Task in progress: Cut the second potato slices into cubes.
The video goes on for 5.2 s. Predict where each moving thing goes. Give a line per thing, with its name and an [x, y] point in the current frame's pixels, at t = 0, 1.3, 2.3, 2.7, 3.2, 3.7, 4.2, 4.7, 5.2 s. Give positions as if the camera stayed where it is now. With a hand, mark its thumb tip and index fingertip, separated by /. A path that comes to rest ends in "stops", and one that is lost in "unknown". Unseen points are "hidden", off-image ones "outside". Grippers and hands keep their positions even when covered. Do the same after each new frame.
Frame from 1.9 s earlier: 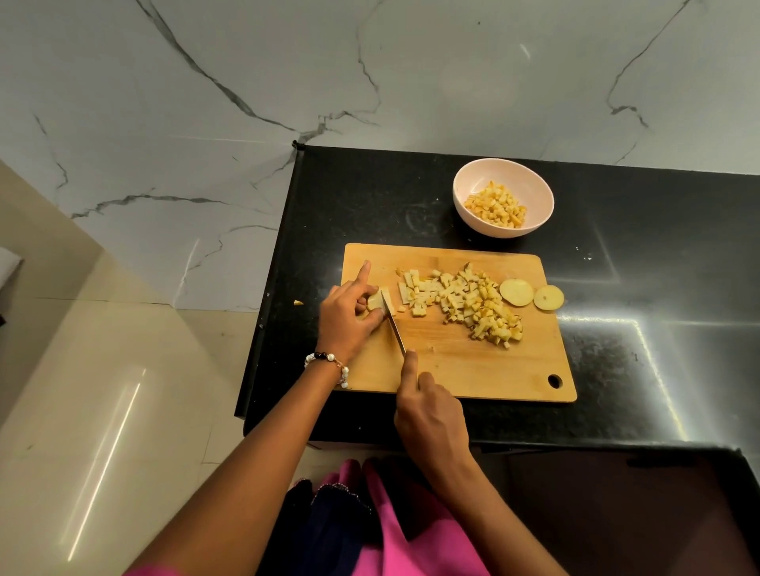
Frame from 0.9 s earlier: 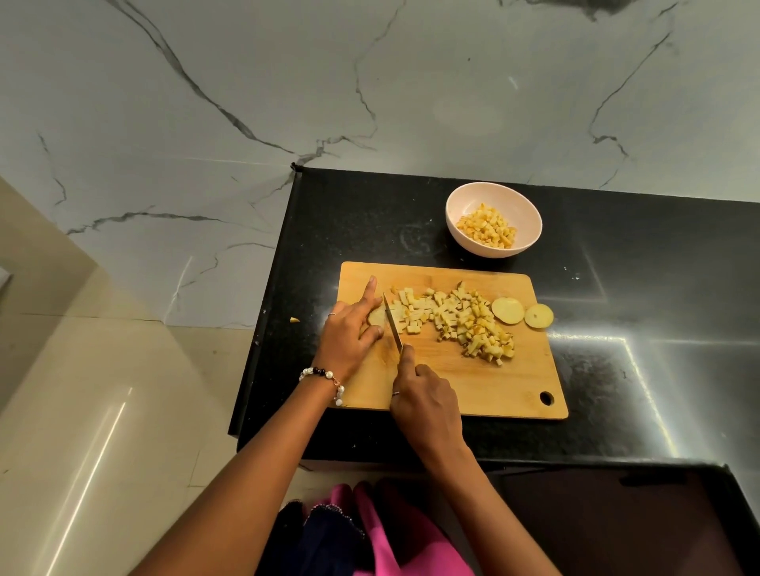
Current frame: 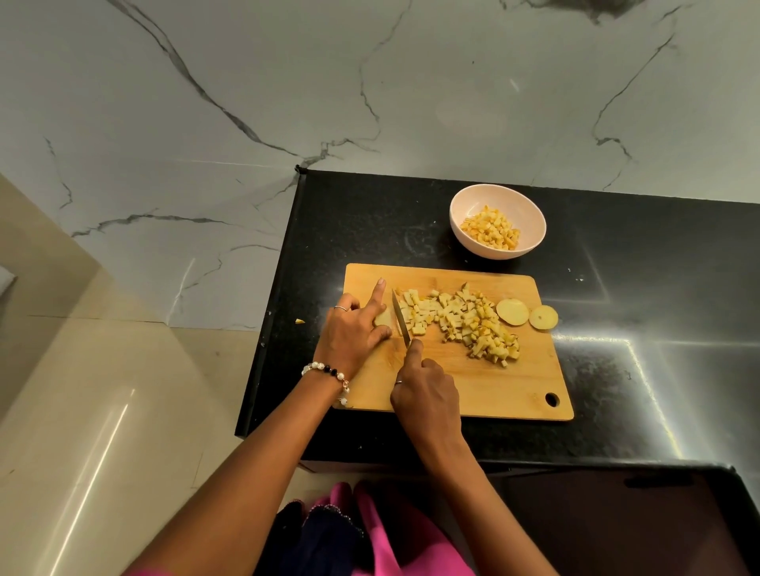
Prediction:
yellow-handled knife: [406, 335] [396, 361] [384, 357] [413, 340] [446, 340] [477, 333] [506, 333] [573, 294] [583, 295]
larger round potato slice: [512, 312] [512, 312] [512, 312] [512, 312] [512, 312] [512, 312] [512, 312] [512, 312] [528, 305]
left hand: [390, 329]/[377, 278] [385, 319]/[348, 270] [341, 318]/[326, 283] [341, 322]/[326, 284] [384, 311]/[376, 276] [429, 309]/[433, 301] [446, 306]/[449, 302] [525, 308]/[524, 277] [539, 303]/[541, 285]
right hand: [414, 368]/[421, 327] [405, 442]/[411, 387] [390, 426]/[398, 378] [424, 400]/[431, 356] [457, 361]/[456, 337] [501, 350]/[494, 330] [526, 347]/[520, 328] [590, 311]/[573, 321] [599, 311]/[579, 323]

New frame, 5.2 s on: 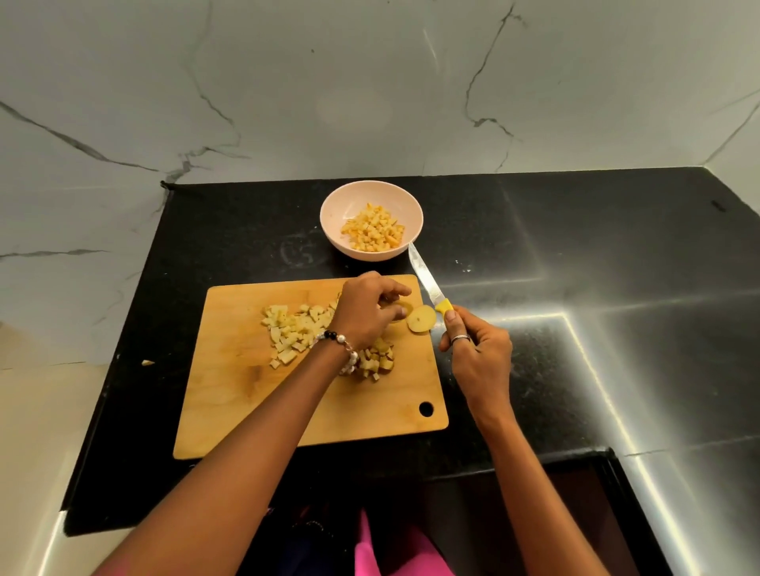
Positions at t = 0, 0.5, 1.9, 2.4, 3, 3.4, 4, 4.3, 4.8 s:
yellow-handled knife: [437, 296] [321, 360] [273, 410] [258, 385] [254, 389] [262, 429] [247, 393] [253, 423] [238, 389]
larger round potato slice: [400, 309] [270, 359] [254, 367] stops
left hand: [405, 307]/[408, 287] [257, 344]/[254, 332] [253, 380]/[233, 337] [251, 382]/[236, 341] [242, 382]/[219, 331] [246, 381]/[221, 335] [239, 380]/[216, 336] [238, 382]/[213, 335] [236, 379]/[204, 338]
right hand: [454, 311]/[435, 327] [337, 381]/[337, 360] [276, 472]/[285, 427] [274, 456]/[277, 402] [268, 462]/[271, 407] [279, 510]/[278, 455] [266, 469]/[267, 412] [260, 493]/[267, 443] [263, 461]/[261, 404]

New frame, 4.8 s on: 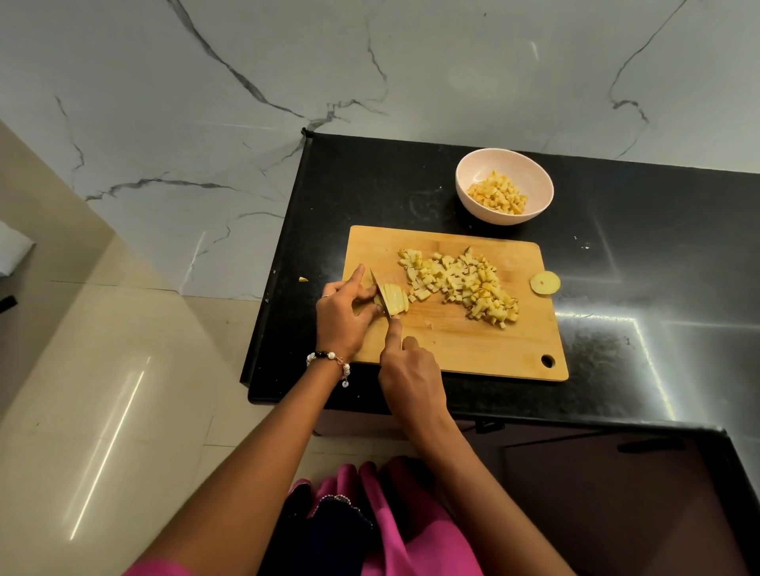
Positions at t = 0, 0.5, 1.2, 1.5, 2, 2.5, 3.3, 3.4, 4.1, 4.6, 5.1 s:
yellow-handled knife: [387, 311] [430, 329] [428, 311] [411, 309] [416, 321] [407, 311] [415, 310] [419, 307] [407, 308] [406, 325] [408, 313]
left hand: [381, 304]/[357, 265] [386, 302]/[362, 268] [398, 300]/[400, 257] [397, 298]/[389, 267] [397, 298]/[386, 265] [394, 300]/[387, 274] [401, 290]/[385, 267] [398, 286]/[390, 268] [394, 296]/[381, 263] [395, 298]/[383, 273] [392, 300]/[381, 267]
right hand: [404, 374]/[406, 328] [436, 355]/[441, 330] [432, 339]/[436, 315] [418, 363]/[424, 325] [424, 384]/[430, 336] [409, 358]/[418, 322] [414, 331]/[422, 313] [419, 329]/[426, 312] [408, 338]/[416, 318] [416, 389]/[421, 340] [410, 368]/[420, 327]

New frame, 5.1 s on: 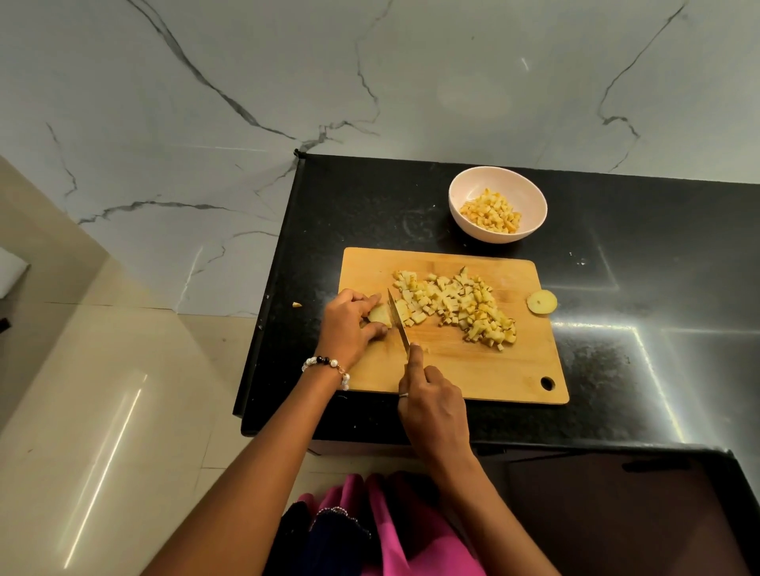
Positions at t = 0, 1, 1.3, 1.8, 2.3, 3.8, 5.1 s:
yellow-handled knife: [404, 337] [404, 337] [391, 338] [392, 349] [382, 352] [524, 323] [440, 338]
smaller round potato slice: [541, 302] [541, 302] [541, 302] [541, 302] [541, 302] [541, 302] [390, 323]
left hand: [387, 325]/[375, 290] [384, 327]/[370, 303] [381, 323]/[367, 302] [378, 322]/[370, 310] [342, 303]/[349, 292] [433, 292]/[450, 275] [409, 319]/[392, 329]
right hand: [407, 394]/[416, 352] [415, 397]/[420, 351] [398, 392]/[405, 353] [409, 417]/[409, 369] [395, 409]/[399, 369] [553, 356]/[541, 327] [449, 355]/[447, 351]

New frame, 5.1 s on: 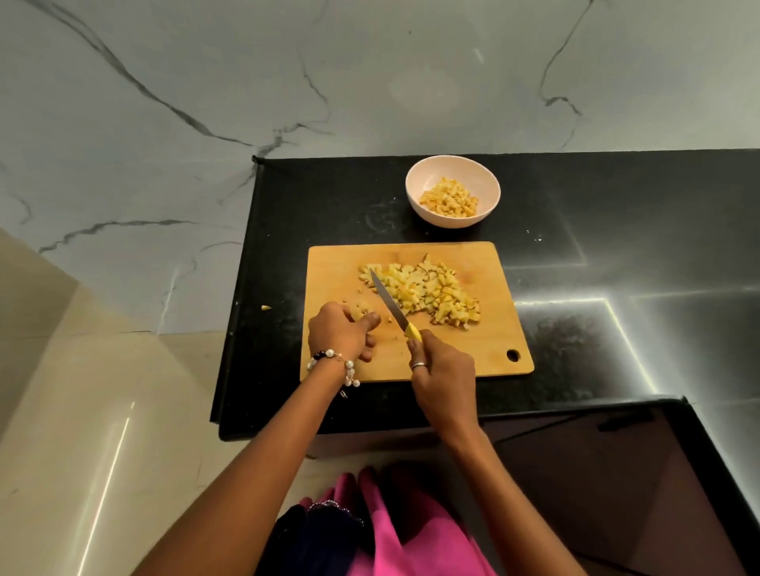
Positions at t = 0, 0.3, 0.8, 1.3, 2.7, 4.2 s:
yellow-handled knife: [405, 323] [391, 334] [382, 337] [388, 361] [364, 332] [394, 339]
left hand: [375, 309]/[360, 320] [369, 318]/[360, 294] [367, 319]/[358, 297] [369, 321]/[358, 300] [359, 317]/[351, 308] [370, 322]/[354, 298]
right hand: [414, 338]/[413, 334] [397, 354]/[406, 332] [393, 398]/[398, 353] [401, 438]/[403, 386] [380, 381]/[381, 334] [403, 384]/[406, 352]

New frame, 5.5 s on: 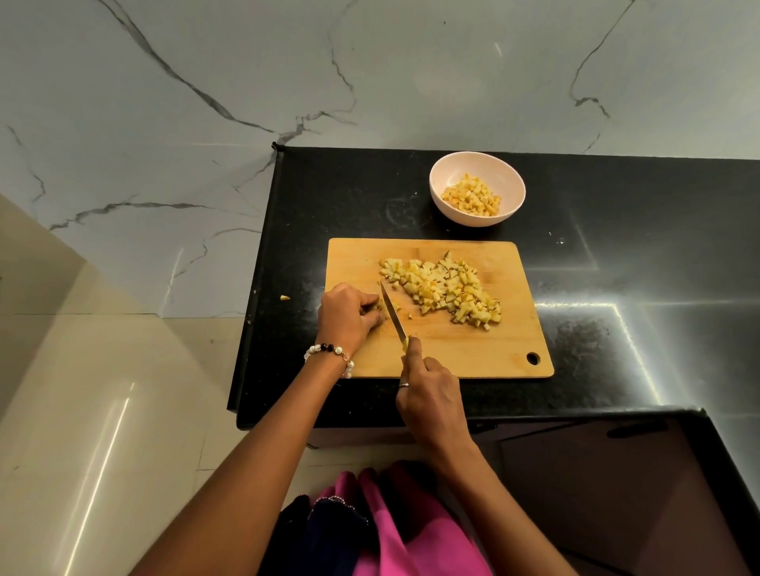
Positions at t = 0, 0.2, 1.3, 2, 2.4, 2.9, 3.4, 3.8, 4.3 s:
yellow-handled knife: [401, 331] [396, 329] [388, 327] [402, 327] [388, 331] [405, 335] [402, 327] [449, 319] [485, 318]
left hand: [384, 313]/[373, 293] [384, 312]/[373, 294] [378, 312]/[368, 301] [379, 315]/[366, 300] [371, 311]/[364, 306] [373, 310]/[365, 303] [339, 300]/[351, 293] [358, 293]/[360, 287] [424, 301]/[446, 291]
right hand: [407, 388]/[414, 347] [406, 397]/[411, 351] [404, 393]/[405, 347] [412, 382]/[416, 342] [403, 398]/[403, 352] [415, 399]/[420, 356] [415, 396]/[418, 346] [462, 353]/[466, 326] [509, 344]/[497, 318]

